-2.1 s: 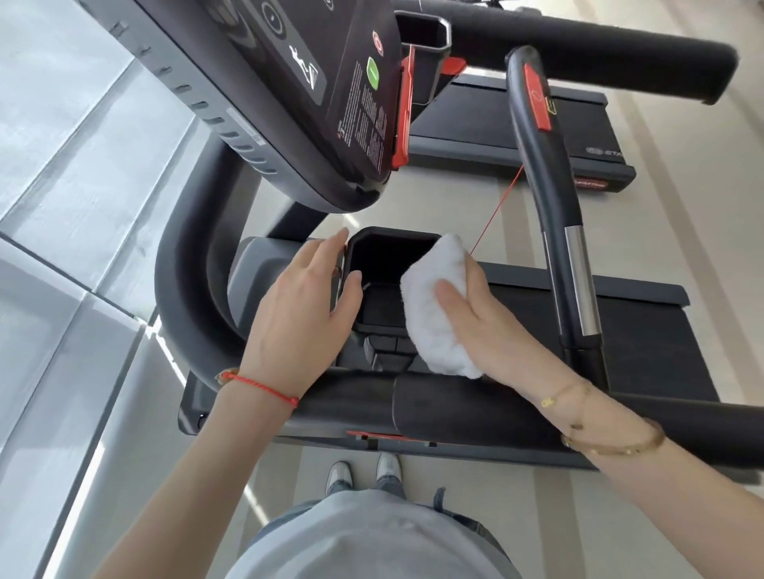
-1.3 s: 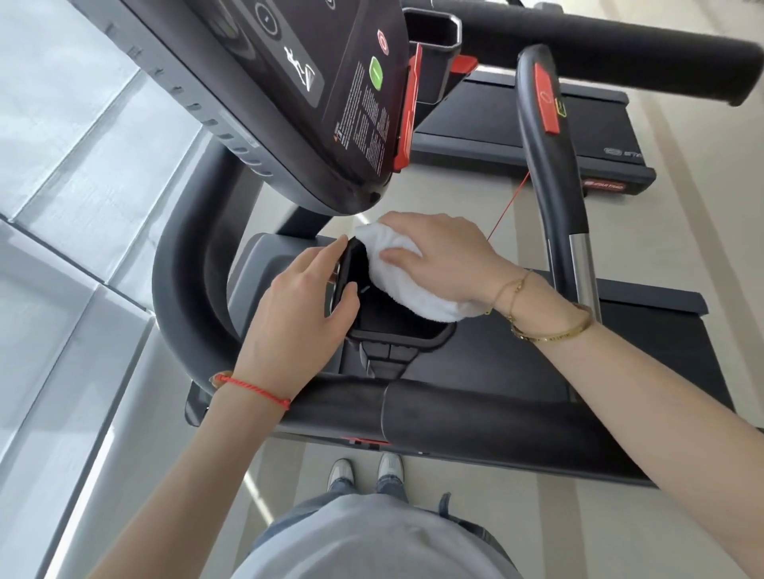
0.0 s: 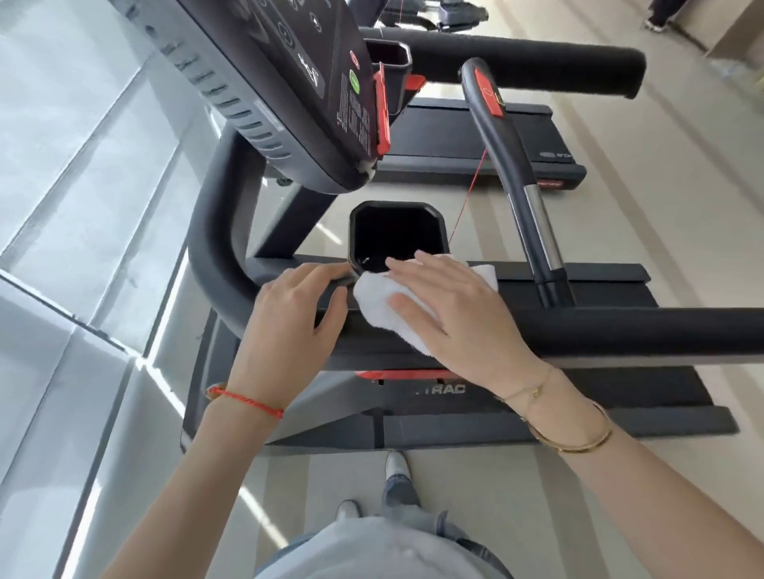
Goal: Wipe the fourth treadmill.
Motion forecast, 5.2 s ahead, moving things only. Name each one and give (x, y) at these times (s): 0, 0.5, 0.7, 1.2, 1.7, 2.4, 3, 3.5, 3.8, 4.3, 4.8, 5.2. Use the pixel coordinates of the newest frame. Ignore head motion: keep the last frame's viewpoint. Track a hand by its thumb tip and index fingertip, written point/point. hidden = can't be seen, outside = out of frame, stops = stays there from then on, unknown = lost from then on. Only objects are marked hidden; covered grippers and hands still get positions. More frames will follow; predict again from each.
white towel: (412, 302) (400, 323) (456, 327) (535, 321) (687, 321) outside outside outside outside outside outside outside
left hand: (340, 291)/(348, 267) (322, 320)/(343, 301) (341, 325)/(356, 306) (455, 324)/(462, 301) (594, 317)/(592, 306) (673, 322)/(664, 310) (680, 315)/(669, 305) (706, 315)/(695, 305) (722, 315)/(711, 305) (710, 318)/(701, 309) (737, 316)/(727, 309) (680, 318)/(671, 310)
right hand: (395, 295)/(387, 272) (365, 334)/(369, 296) (437, 315)/(447, 305) (526, 308)/(523, 305) (688, 309)/(674, 307) outside outside outside outside outside outside outside

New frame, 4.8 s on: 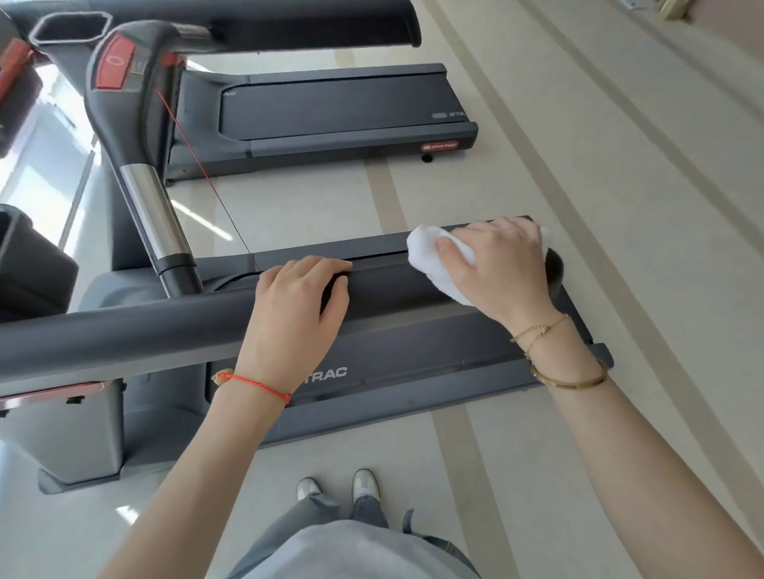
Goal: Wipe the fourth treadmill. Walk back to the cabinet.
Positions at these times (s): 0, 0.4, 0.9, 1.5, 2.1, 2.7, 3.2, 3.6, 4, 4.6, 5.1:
white towel: (460, 259) (380, 272) (243, 295) (132, 314) (227, 380) outside outside outside outside outside outside
left hand: (336, 278)/(346, 270) (265, 292)/(275, 282) (115, 313)/(132, 301) (7, 336)/(35, 316) (116, 344)/(146, 324) (421, 488)/(442, 479) (638, 517)/(656, 511) (719, 433)/(729, 429) outside outside outside
right hand: (455, 232)/(471, 265) (371, 247)/(393, 279) (223, 274)/(247, 296) (88, 326)/(127, 298) (191, 365)/(240, 346) outside outside outside outside outside outside

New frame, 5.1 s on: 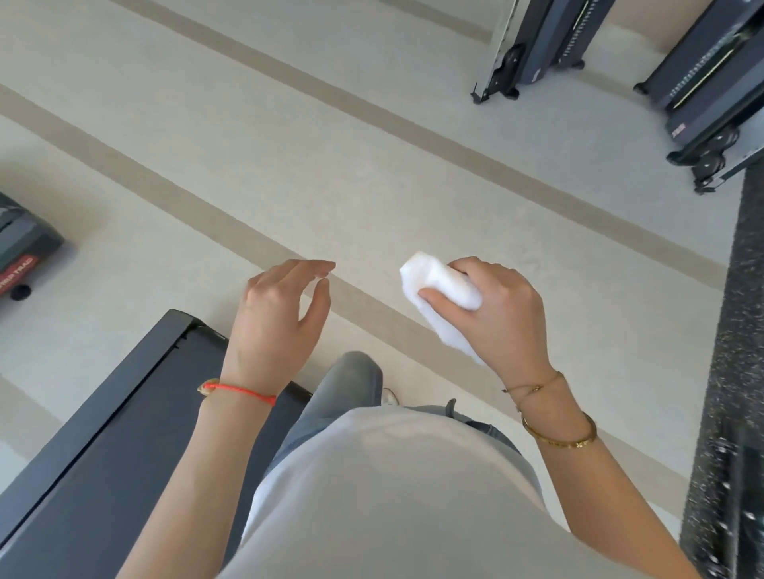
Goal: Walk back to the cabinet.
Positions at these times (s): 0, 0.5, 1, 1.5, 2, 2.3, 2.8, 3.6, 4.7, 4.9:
white towel: (443, 300) (375, 137) outside outside outside outside outside outside outside outside
left hand: (316, 285)/(328, 271) (272, 126)/(281, 121) outside outside outside outside outside outside outside outside
right hand: (431, 285)/(457, 284) (361, 126)/(382, 128) outside outside outside outside outside outside outside outside

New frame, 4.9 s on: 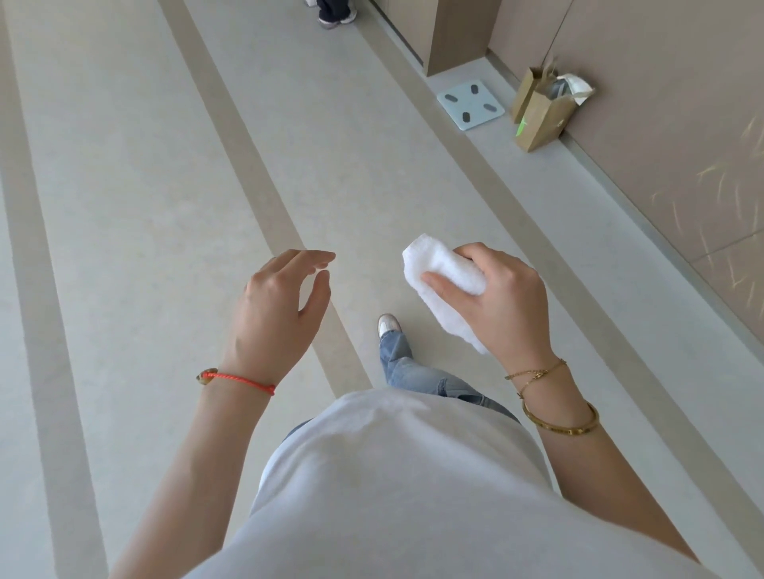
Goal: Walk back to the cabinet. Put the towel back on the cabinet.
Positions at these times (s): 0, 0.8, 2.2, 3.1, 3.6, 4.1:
white towel: (445, 285) outside outside outside outside outside
left hand: (316, 275)/(329, 260) outside outside outside outside outside
right hand: (429, 273)/(459, 274) outside outside outside outside outside

